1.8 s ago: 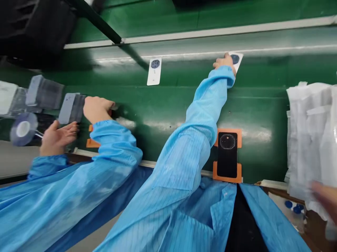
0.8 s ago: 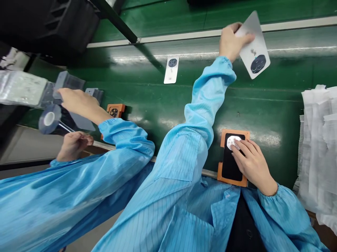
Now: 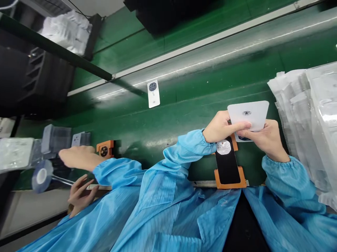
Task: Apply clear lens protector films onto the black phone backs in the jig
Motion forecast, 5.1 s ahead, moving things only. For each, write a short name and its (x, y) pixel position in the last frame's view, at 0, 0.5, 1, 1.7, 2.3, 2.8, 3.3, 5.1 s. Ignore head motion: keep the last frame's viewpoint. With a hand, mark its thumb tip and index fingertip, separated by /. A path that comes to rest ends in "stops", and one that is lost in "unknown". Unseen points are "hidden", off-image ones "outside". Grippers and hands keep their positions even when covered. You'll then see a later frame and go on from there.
white phone back cover: (249, 118) (238, 110) (243, 115) (243, 114) (221, 163) (228, 161) (229, 162) (233, 70)
round blue protective film: (244, 138) hidden hidden (253, 116) (255, 128) stops
left hand: (255, 125)/(248, 124) (233, 114)/(241, 113) (236, 123)/(246, 123) (235, 120)/(241, 114) (212, 167)/(221, 154) (220, 168)/(227, 158) (217, 157)/(220, 150) unknown
right hand: (235, 131)/(241, 129) (249, 117)/(248, 118) (251, 117)/(249, 116) (259, 116)/(258, 120) (247, 151)/(242, 145) (237, 162)/(225, 159) (234, 156)/(223, 148) outside

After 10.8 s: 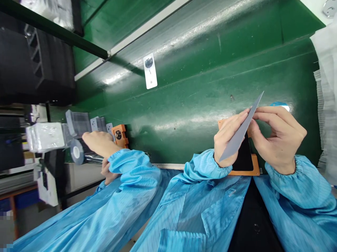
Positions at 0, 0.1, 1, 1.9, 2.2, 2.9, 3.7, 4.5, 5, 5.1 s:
white phone back cover: (243, 129) (247, 132) (226, 155) (239, 148) (239, 147) (239, 146) stops
right hand: (252, 119)/(246, 120) (256, 119)/(249, 119) (274, 136)/(277, 130) (249, 147)/(238, 135) (250, 152)/(239, 139) (254, 153)/(241, 139) (253, 153)/(239, 138) (256, 152)/(244, 140) (245, 132)/(248, 116) (245, 132)/(248, 116)

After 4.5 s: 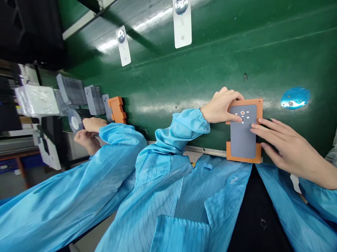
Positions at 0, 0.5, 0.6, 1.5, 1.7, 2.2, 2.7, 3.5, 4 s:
white phone back cover: (243, 132) (244, 132) (244, 132) (244, 132) (244, 132) (244, 132) (243, 132) (258, 126) (248, 128)
clear lens protector film: hidden hidden hidden hidden hidden hidden hidden (265, 114) (260, 123)
left hand: (242, 122)/(241, 105) (249, 117)/(252, 104) (249, 117)/(251, 104) (250, 118)/(250, 106) (252, 117)/(252, 106) (248, 117)/(251, 103) (246, 111)/(248, 102) (259, 118)/(252, 106) (262, 121)/(252, 122)
right hand: (262, 141)/(251, 127) (254, 119)/(260, 102) (254, 119)/(260, 102) (253, 120)/(261, 102) (251, 120)/(260, 102) (250, 120)/(260, 102) (248, 135)/(260, 138) (274, 128)/(292, 107) (263, 122)/(269, 121)

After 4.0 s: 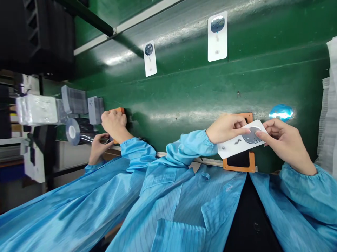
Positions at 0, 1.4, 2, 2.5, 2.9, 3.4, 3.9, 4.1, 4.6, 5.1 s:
white phone back cover: (242, 139) (236, 129) (234, 128) (234, 127) (230, 127) (231, 128) (273, 120) (294, 106) (316, 104) (291, 95)
clear lens protector film: (252, 135) (248, 128) (249, 123) (246, 124) (242, 125) (243, 126) hidden hidden hidden (298, 83)
left hand: (253, 133)/(245, 133) (246, 124)/(249, 116) (247, 131)/(252, 116) (248, 131)/(253, 116) (244, 129)/(251, 118) (245, 130)/(251, 116) (278, 129)/(266, 124) (282, 111)/(275, 109) (309, 110)/(321, 105) (298, 78)/(269, 78)
right hand: (254, 134)/(260, 133) (250, 128)/(256, 121) (249, 123)/(255, 119) (248, 124)/(256, 125) (243, 124)/(254, 129) (243, 125)/(254, 129) (279, 126)/(282, 126) (297, 121)/(334, 116) (300, 106)/(326, 102) (295, 102)/(306, 102)

